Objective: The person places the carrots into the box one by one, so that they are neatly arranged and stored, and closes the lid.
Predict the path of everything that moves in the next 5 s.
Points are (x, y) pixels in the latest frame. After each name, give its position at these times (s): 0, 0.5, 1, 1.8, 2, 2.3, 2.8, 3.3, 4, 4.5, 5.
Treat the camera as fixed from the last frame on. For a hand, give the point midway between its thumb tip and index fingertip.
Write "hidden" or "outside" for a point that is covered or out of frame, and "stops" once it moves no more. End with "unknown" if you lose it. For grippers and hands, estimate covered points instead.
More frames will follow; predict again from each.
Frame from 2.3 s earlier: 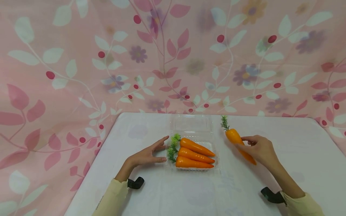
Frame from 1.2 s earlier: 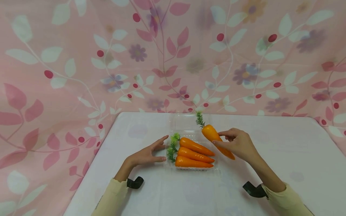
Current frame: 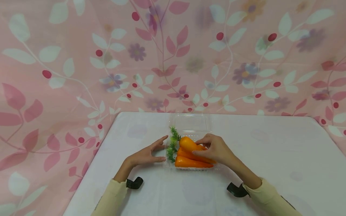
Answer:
orange toy carrot with green leaves: (193, 148) (191, 153) (191, 154) stops
right hand: (193, 151) (191, 156) (190, 157) (202, 145) (205, 139) (209, 132) (213, 125) (212, 125) (213, 126) (213, 125) (214, 122)

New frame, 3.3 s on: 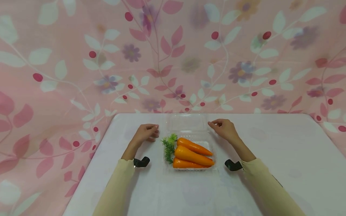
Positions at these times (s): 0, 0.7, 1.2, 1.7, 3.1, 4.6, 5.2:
left hand: (157, 127) (162, 125) (164, 125) (163, 121) (159, 138) (163, 156) (163, 165)
right hand: (210, 125) (210, 125) (210, 125) (211, 122) (217, 138) (218, 154) (218, 164)

